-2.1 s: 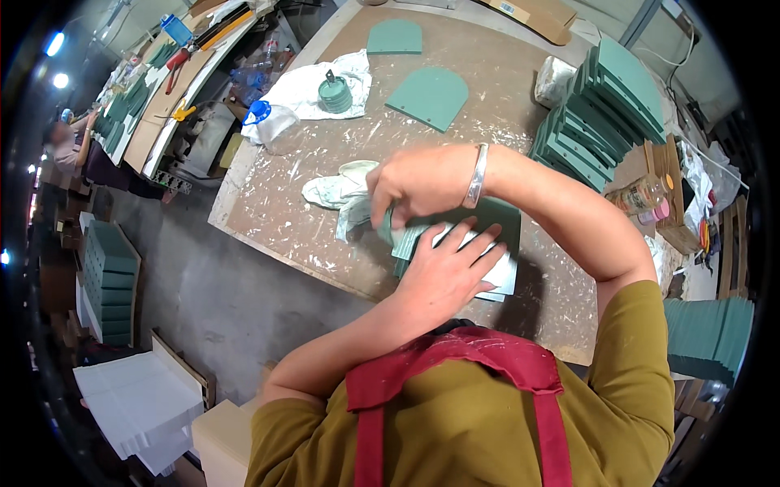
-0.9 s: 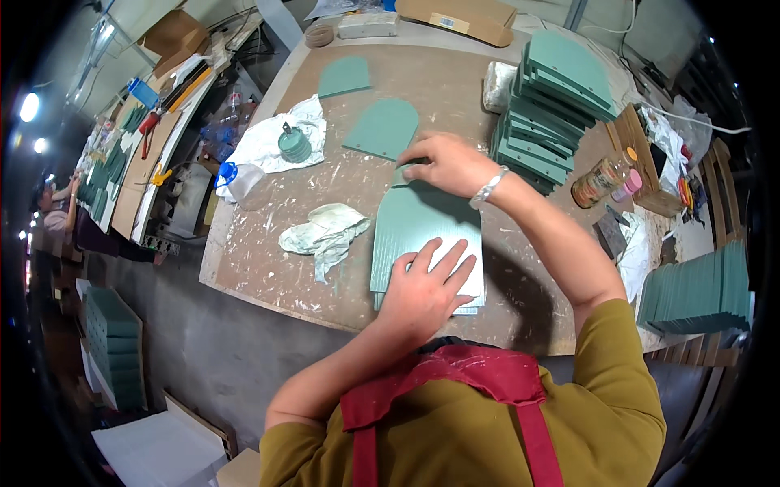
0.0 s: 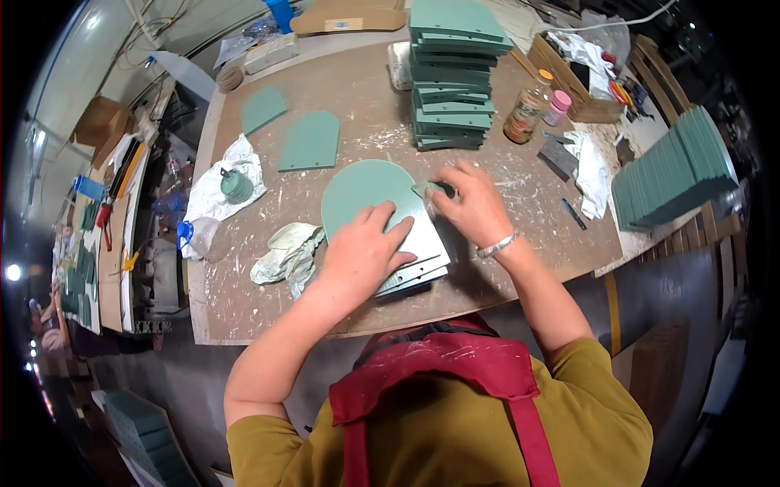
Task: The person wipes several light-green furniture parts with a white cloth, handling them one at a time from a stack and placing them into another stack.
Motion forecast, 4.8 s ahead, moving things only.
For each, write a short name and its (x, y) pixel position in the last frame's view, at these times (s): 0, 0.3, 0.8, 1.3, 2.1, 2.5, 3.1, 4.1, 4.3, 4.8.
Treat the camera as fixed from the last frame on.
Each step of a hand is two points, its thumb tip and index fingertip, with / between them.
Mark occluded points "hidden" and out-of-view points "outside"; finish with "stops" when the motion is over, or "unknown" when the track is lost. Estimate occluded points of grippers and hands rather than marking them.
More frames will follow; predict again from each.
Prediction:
small green sanding block: (430, 190) (448, 240) (445, 263) (382, 295) (516, 243) (411, 178) (409, 186) (378, 226) (369, 229) (352, 259)
crumpled white cloth: (288, 256) (288, 256) (288, 256) (288, 256) (288, 256) (311, 240) (331, 241) (337, 245) (327, 229) (331, 208)
light-green arched panel: (380, 217) (379, 217) (382, 220) (395, 223) (394, 227) (393, 223) (387, 225) (391, 216) (390, 212) (404, 223)
left hand: (409, 258)/(406, 222) (405, 256)/(404, 216) (386, 239)/(402, 206) (400, 246)/(416, 209) (314, 217)/(312, 186) (305, 253)/(299, 221) (313, 266)/(315, 225) (315, 272)/(343, 252) (310, 254)/(337, 237) (315, 237)/(339, 214)
right hand: (434, 194)/(440, 185) (452, 249)/(460, 240) (448, 280)/(456, 255) (386, 316)/(387, 297) (515, 251)/(525, 241) (422, 172)/(415, 175) (421, 175)/(410, 176) (393, 217)/(380, 217) (384, 220)/(375, 220) (360, 254)/(356, 255)

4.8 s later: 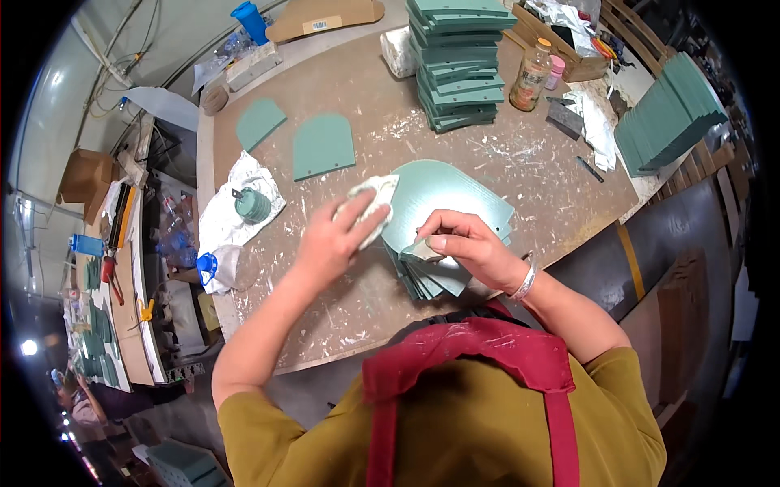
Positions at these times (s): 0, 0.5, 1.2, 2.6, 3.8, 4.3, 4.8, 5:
small green sanding block: (422, 250) (413, 269) (407, 266) (426, 243) (461, 124) (469, 165) (485, 86) (481, 94)
crumpled white cloth: (373, 205) (377, 162) (451, 151) (368, 90) (303, 292) (330, 294) stops
light-green arched panel: (446, 207) (441, 213) (432, 217) (437, 211) (444, 218) (431, 221) (426, 159) (435, 190)
left hand: (360, 238)/(386, 209) (373, 173)/(378, 152) (452, 155)/(445, 147) (358, 96)/(353, 72) (301, 301)/(286, 286) (394, 246)/(384, 246) (446, 157)/(413, 120) (498, 195)/(485, 175)
right hand: (430, 243)/(423, 245) (419, 266)/(417, 261) (411, 266)/(411, 263) (433, 240)/(423, 236) (475, 106)/(457, 123) (489, 148)/(462, 154) (504, 79)/(479, 85) (498, 89)/(477, 92)

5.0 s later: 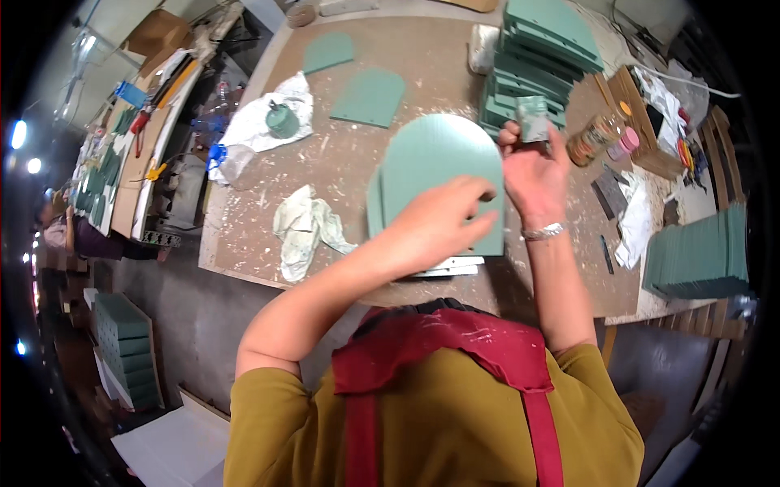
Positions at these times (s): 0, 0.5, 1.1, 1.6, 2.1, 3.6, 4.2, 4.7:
small green sanding block: (531, 119) (511, 138) (402, 179) hidden hidden (405, 129) (416, 127) (438, 125)
light-green arched panel: (442, 185) (439, 203) (426, 189) (424, 192) (423, 194) (432, 188) stops
left hand: (487, 218)/(488, 194) (444, 278)/(460, 261) (448, 262)/(475, 238) (452, 256)/(473, 230) (447, 254)/(469, 229) (458, 254)/(473, 221) stops
right hand: (551, 123)/(528, 115) (525, 138)/(506, 135) (417, 185)/(404, 162) (379, 204)/(362, 204) (377, 210)/(362, 212) (408, 123)/(404, 119) (421, 123)/(420, 122) (450, 124)/(450, 117)

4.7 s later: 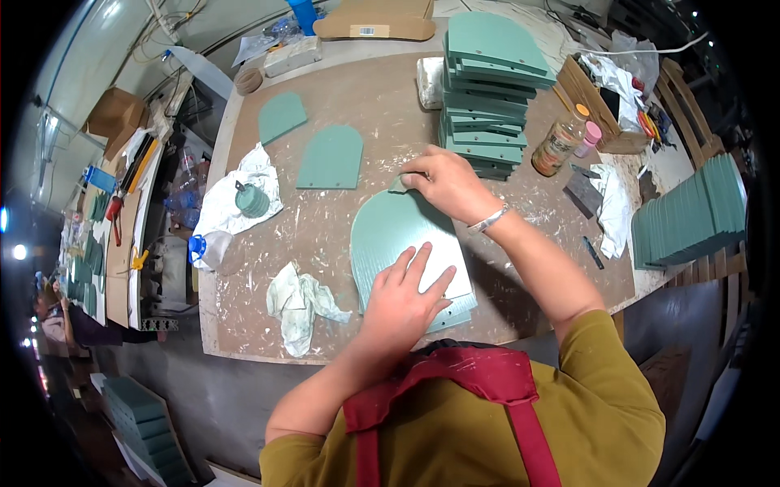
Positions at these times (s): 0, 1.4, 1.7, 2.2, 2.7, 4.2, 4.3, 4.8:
small green sanding block: (400, 184) (495, 267) (500, 293) (466, 331) (449, 333) (457, 276) (455, 279) (384, 307)
crumpled white cloth: (300, 306) (300, 306) (300, 306) (300, 306) (300, 306) (383, 305) (343, 261) (384, 219)
light-green arched panel: (408, 250) (408, 251) (416, 256) (420, 273) (423, 274) (410, 271) (407, 283) (428, 263)
left hand: (445, 303)/(454, 270) (421, 280)/(421, 237) (410, 261)/(413, 218) (418, 274)/(422, 231) (423, 274)/(428, 232) (378, 311)/(391, 285) (346, 254)/(347, 221) (374, 214)/(373, 200)
right hand: (411, 181)/(410, 171) (503, 281)/(503, 263) (506, 306)/(507, 285) (474, 340)/(471, 315) (448, 348)/(461, 331) (477, 280)/(462, 263) (473, 281)/(459, 264) (389, 314)/(386, 296)

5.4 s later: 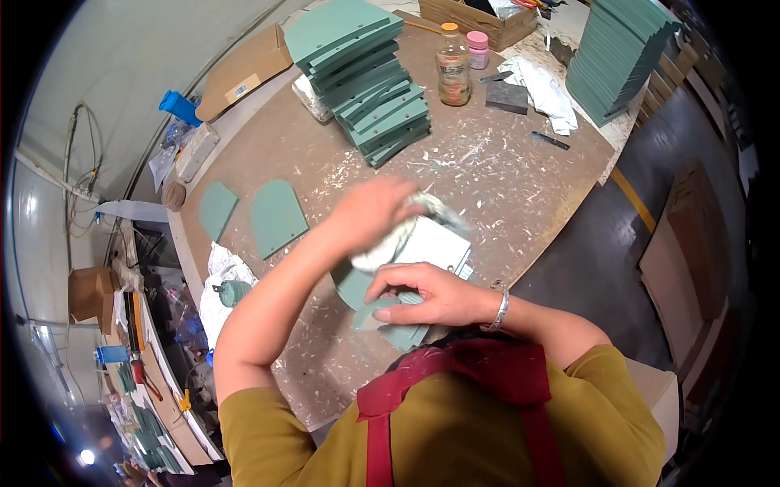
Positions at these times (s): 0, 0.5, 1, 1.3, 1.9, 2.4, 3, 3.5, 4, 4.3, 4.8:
small green sanding block: (375, 314) (368, 312) (415, 255) (478, 201) (527, 205) (461, 195) (353, 238) (341, 308) (328, 290) (329, 292) (322, 250)
crumpled white cloth: (405, 226) (392, 204) (318, 340) stops
light-green arched panel: (400, 258) (393, 266) (396, 262) (399, 246) (282, 207) (276, 217) stops
light-green arched panel: hidden hidden hidden hidden (412, 264) (407, 260) (389, 257) (398, 267) (393, 261) stops
left hand: (417, 211)/(407, 198) (410, 181)/(390, 179) (340, 275)/(331, 251) (350, 254)/(332, 230) (246, 193)/(249, 194) (426, 301)/(418, 259) (436, 289)/(430, 259) (438, 290)/(431, 256) (437, 284)/(426, 256) (456, 265)/(425, 233) (459, 268)/(427, 234)
right hand: (380, 321)/(374, 303) (373, 320)/(370, 303) (425, 251)/(405, 242) (500, 195)/(476, 182) (548, 205)/(529, 191) (485, 190)/(462, 177) (365, 238)/(345, 232) (351, 296)/(340, 310) (331, 270)/(320, 280) (334, 273)/(324, 283) (324, 242)/(314, 243)

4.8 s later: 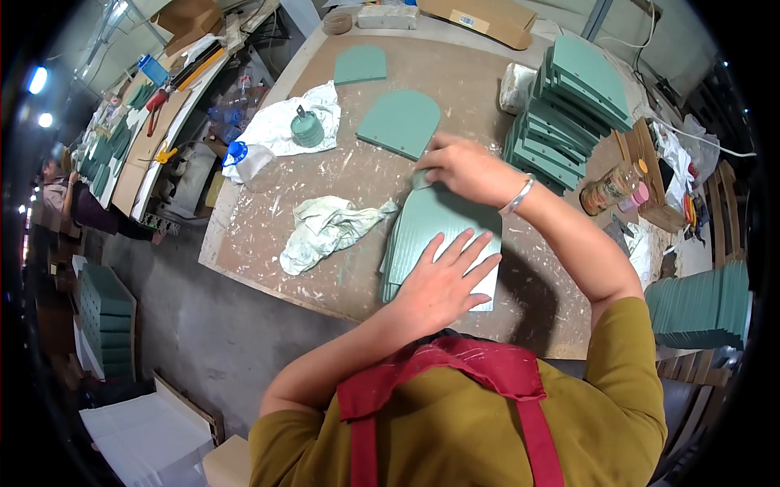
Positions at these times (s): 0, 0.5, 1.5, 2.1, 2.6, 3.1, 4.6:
small green sanding block: (422, 179) (471, 167) (485, 169) (505, 221) (505, 238) (497, 290) (419, 330)
left hand: (483, 300)/(495, 256) (484, 300)/(498, 256) (469, 271)/(477, 226) (462, 267)/(469, 218) (456, 259)/(466, 214) (455, 253)/(463, 211) (465, 273)/(492, 243)
right hand: (431, 176)/(422, 168) (478, 167)/(474, 159) (494, 173)/(493, 162) (510, 232)/(513, 215) (509, 254)/(512, 233) (501, 306)/(506, 281) (408, 340)/(434, 324)

